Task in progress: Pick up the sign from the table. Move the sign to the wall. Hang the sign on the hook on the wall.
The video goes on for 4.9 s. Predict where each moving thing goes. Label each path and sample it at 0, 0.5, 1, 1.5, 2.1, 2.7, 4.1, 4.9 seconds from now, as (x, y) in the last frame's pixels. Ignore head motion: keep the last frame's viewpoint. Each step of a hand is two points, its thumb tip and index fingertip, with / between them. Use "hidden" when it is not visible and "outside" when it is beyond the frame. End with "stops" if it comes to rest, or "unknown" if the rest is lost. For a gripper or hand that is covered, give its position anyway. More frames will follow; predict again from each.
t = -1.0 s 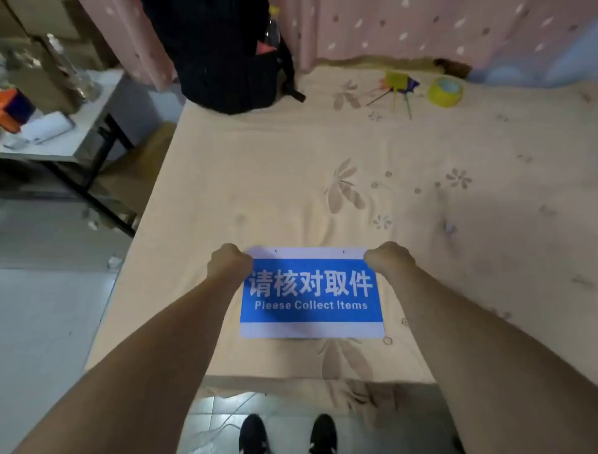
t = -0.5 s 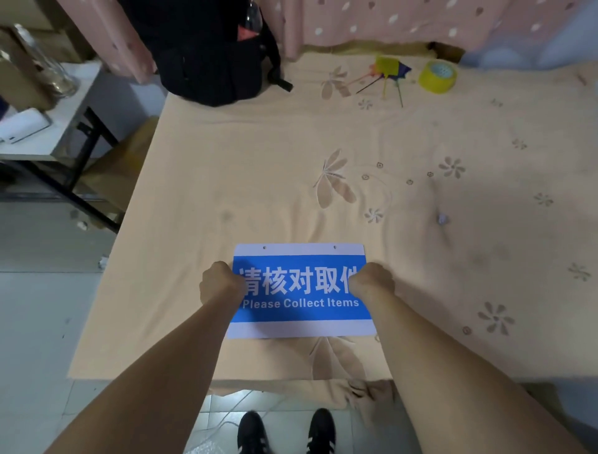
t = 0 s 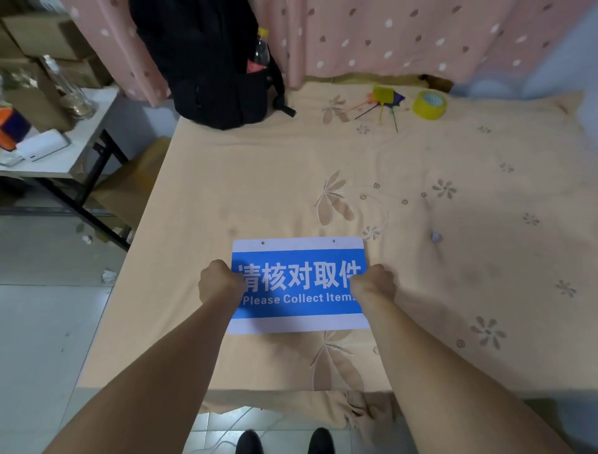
blue and white sign: (299, 284) (306, 137) outside hidden hidden hidden hidden hidden
left hand: (229, 280)/(229, 282) (193, 113)/(193, 122) outside unknown
right hand: (355, 279)/(364, 278) (411, 141)/(419, 136) outside unknown

